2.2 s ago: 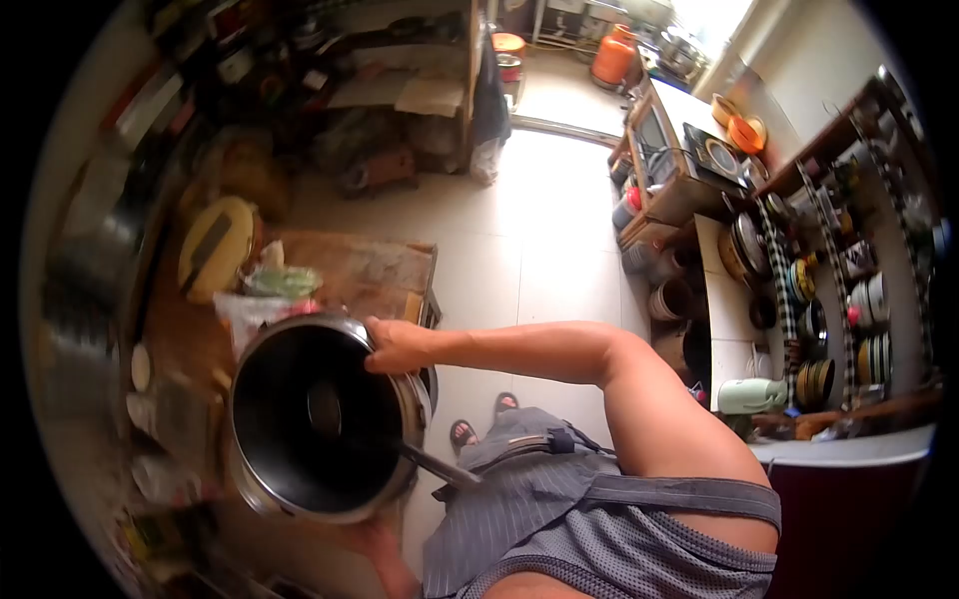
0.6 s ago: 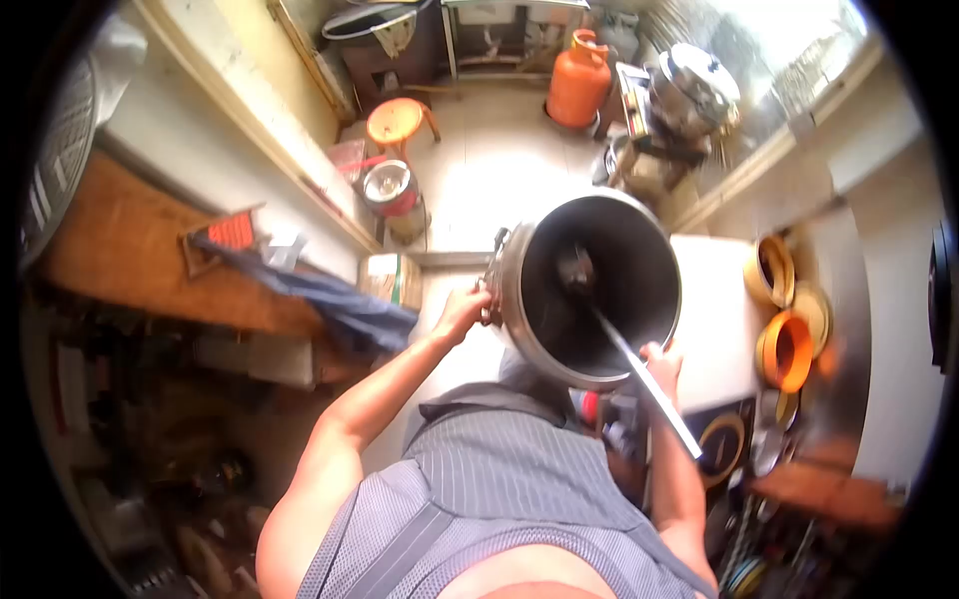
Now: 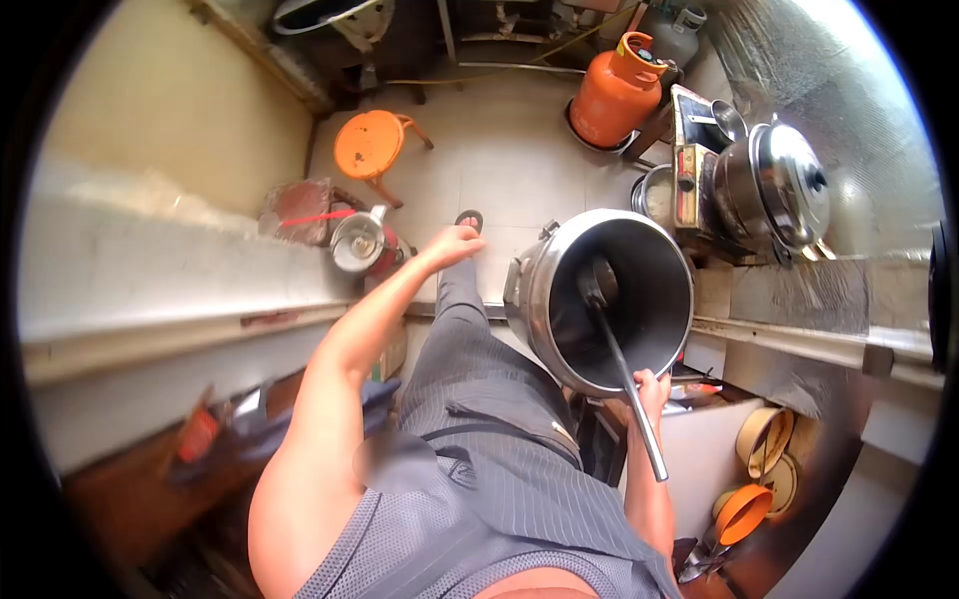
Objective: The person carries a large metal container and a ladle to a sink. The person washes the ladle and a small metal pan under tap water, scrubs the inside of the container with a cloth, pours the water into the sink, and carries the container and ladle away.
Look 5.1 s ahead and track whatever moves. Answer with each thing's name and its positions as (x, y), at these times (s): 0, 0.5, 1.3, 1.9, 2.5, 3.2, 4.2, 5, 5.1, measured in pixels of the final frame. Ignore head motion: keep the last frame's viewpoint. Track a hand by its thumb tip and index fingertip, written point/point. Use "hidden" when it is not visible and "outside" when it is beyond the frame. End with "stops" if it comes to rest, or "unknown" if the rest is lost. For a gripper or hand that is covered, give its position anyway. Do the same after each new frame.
large steel pot: (604, 304) (585, 242) (560, 242) (595, 212) (619, 121) (608, 134) outside hidden hidden
long-handled steel ladle: (619, 359) (577, 266) (538, 238) (571, 214) (600, 142) (611, 71) outside outside outside
round orange stool: (370, 144) (376, 136) (477, 135) (597, 121) hidden hidden hidden hidden hidden
left hand: (484, 244)/(479, 247) (414, 161)/(404, 158) (503, 162)/(503, 160) (563, 136)/(559, 140) (585, 71)/(577, 97) (599, 76)/(596, 79) outside outside outside
right hand: (641, 373)/(647, 366) (595, 281)/(609, 280) (572, 269)/(584, 273) (593, 242)/(604, 248) (612, 161)/(620, 173) (615, 157)/(609, 176) outside outside outside

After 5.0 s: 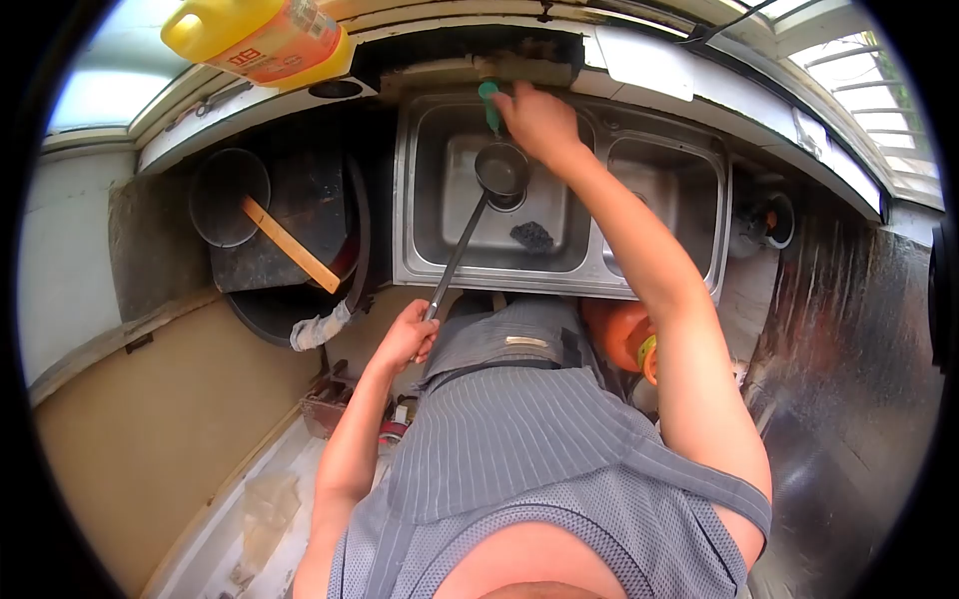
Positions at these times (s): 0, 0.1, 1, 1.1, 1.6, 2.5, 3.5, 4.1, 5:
long-handled steel ladle: (474, 222) (475, 216) (480, 221) (479, 217) (479, 195) (467, 199) (471, 219) (481, 217) (485, 216)
steel wool scrubber: (530, 235) (530, 235) (526, 226) (534, 215) (510, 154) (492, 150) (501, 196) (505, 202) (505, 189)
left hand: (438, 323)/(436, 318) (439, 319)/(437, 314) (438, 325)/(435, 297) (438, 325)/(436, 297) (437, 296)/(436, 273) (431, 297)/(433, 275) (424, 319)/(426, 299) (435, 322)/(434, 300) (438, 318)/(436, 297)
right hand: (499, 111)/(515, 107) (536, 116)/(546, 116) (533, 229)/(533, 219) (539, 210)/(541, 202) (519, 161)/(527, 154) (475, 106)/(486, 92) (508, 201)/(502, 196) (507, 210)/(505, 210) (513, 199)/(507, 199)

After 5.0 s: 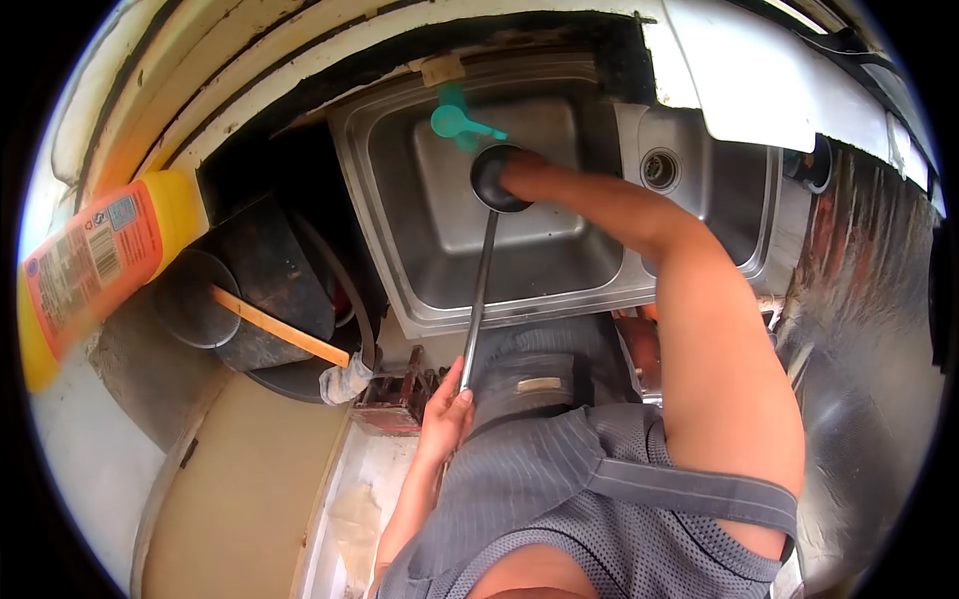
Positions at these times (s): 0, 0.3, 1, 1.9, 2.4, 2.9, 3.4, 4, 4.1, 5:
long-handled steel ladle: (489, 243) (489, 242) (487, 249) (487, 248) (453, 248) (452, 248) (454, 245) (452, 244) (450, 244) (476, 246)
steel wool scrubber: (501, 177) (484, 183) (500, 188) (474, 179) (501, 165) (513, 183) (487, 180) (505, 165) (500, 165) (573, 217)
left hand: (469, 393)/(459, 360) (470, 391)/(461, 359) (479, 393)/(463, 358) (466, 394)/(454, 360) (401, 375)/(397, 334) (398, 368)/(394, 327) (397, 367)/(394, 328) (386, 364)/(386, 321) (386, 363)/(384, 321) (437, 377)/(439, 360)
right hand: (515, 190)/(507, 188) (487, 191)/(484, 191) (512, 202)/(513, 203) (469, 195)/(469, 188) (526, 173)/(512, 171) (517, 201)/(511, 190) (478, 191)/(473, 190) (520, 178)/(506, 170) (515, 177)/(498, 165) (568, 224)/(576, 194)

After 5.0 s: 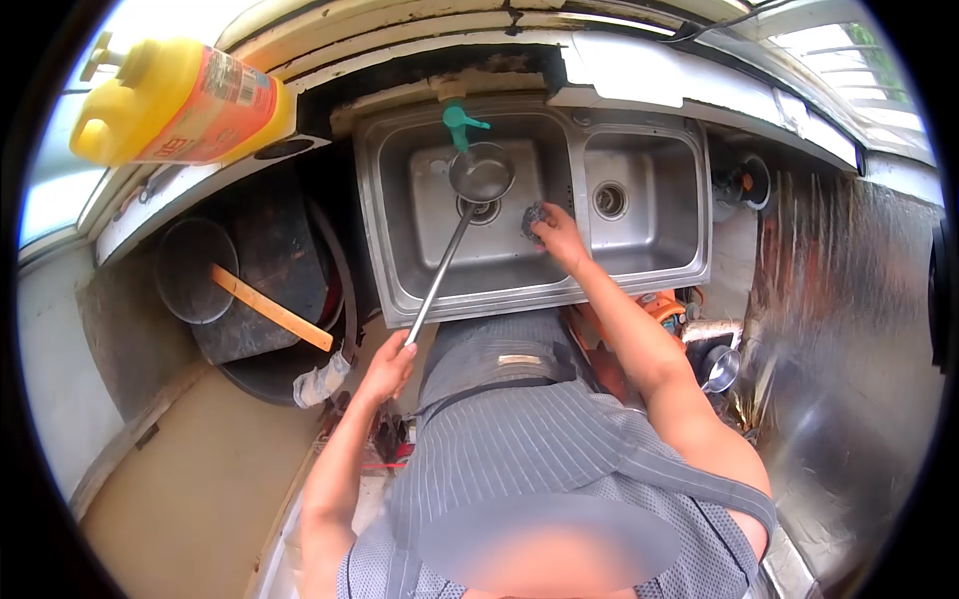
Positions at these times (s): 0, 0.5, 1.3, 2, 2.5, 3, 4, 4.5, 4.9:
long-handled steel ladle: (457, 235) (465, 231) (451, 217) (435, 212) (457, 202) (460, 203) (445, 309) (447, 258) (444, 239)
steel wool scrubber: (535, 222) (493, 230) (471, 166) (490, 181) (495, 165) (519, 150) (505, 229) (475, 211) (486, 158)
left hand: (416, 348)/(418, 338) (416, 329)/(422, 332) (418, 288)/(434, 305) (393, 276)/(421, 287) (425, 272)/(448, 283) (422, 282)/(441, 297) (351, 388)/(345, 385) (353, 323)/(328, 326) (363, 294)/(335, 303)
right hand: (531, 224)/(538, 206) (492, 222)/(492, 217) (461, 176)/(469, 178) (487, 178)/(490, 188) (493, 161)/(482, 171) (524, 137)/(517, 140) (494, 207)/(478, 218) (483, 239)/(486, 235) (476, 169)/(481, 163)

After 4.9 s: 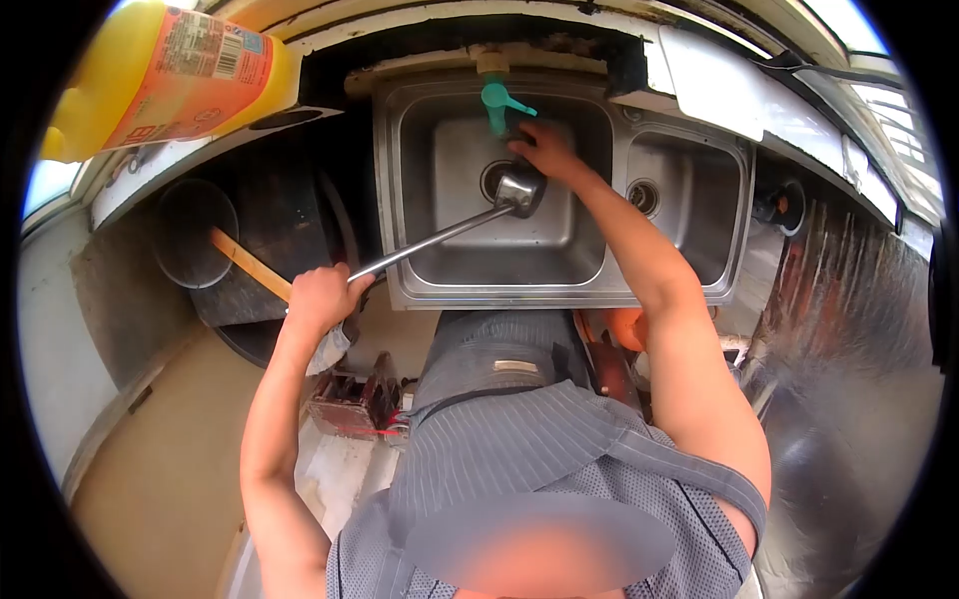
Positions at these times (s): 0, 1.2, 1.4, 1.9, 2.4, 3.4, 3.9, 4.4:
long-handled steel ladle: (465, 226) (464, 224) (465, 221) (479, 218) (481, 220) (481, 172) (451, 186) (456, 205)
steel wool scrubber: (520, 139) (507, 166) (495, 160) (524, 187) (515, 164) (557, 236) (540, 236) (544, 240)
left hand: (369, 279)/(338, 286) (389, 299)/(364, 321) (389, 300)/(361, 324) (424, 314)/(405, 351) (418, 316)/(402, 353) (390, 223)/(368, 260) (346, 278)/(330, 308) (342, 280)/(322, 280)
right hand: (507, 150)/(514, 143) (496, 187)/(494, 164) (492, 159)/(490, 153) (504, 196)/(514, 174) (508, 163)/(507, 156) (568, 229)/(562, 225) (551, 230)/(544, 225) (552, 238)/(548, 230)

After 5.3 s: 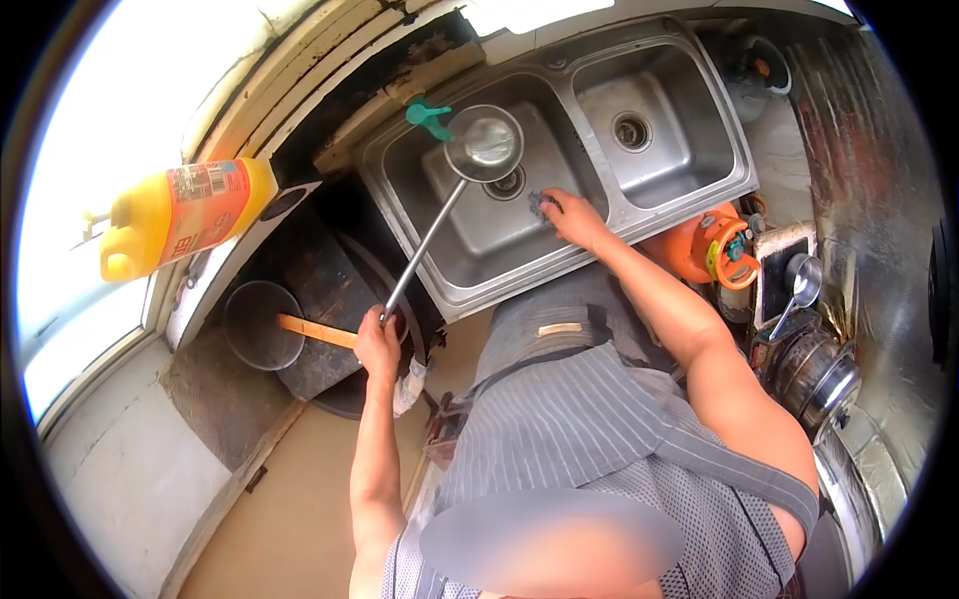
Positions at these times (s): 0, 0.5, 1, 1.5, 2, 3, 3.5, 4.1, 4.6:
long-handled steel ladle: (448, 205) (435, 192) (430, 178) (454, 175) (445, 163) (418, 195) (475, 215) (449, 241) (462, 245)
steel wool scrubber: (541, 205) (551, 202) (544, 195) (533, 184) (526, 190) (542, 202) (548, 195) stops
left hand: (391, 317)/(383, 310) (379, 302)/(372, 292) (377, 287)/(370, 274) (389, 282)/(383, 270) (357, 242)/(357, 226) (354, 304)/(346, 291) (455, 344)/(444, 334) (446, 370)/(432, 361) (454, 369)/(442, 361)
right hand: (545, 203)/(545, 194) (554, 200)/(554, 190) (550, 197)/(550, 187) (537, 187)/(538, 169) (526, 190)/(528, 177) (547, 209)/(545, 186) (546, 151)/(554, 156) (446, 124)/(442, 130) (442, 143)/(434, 140)

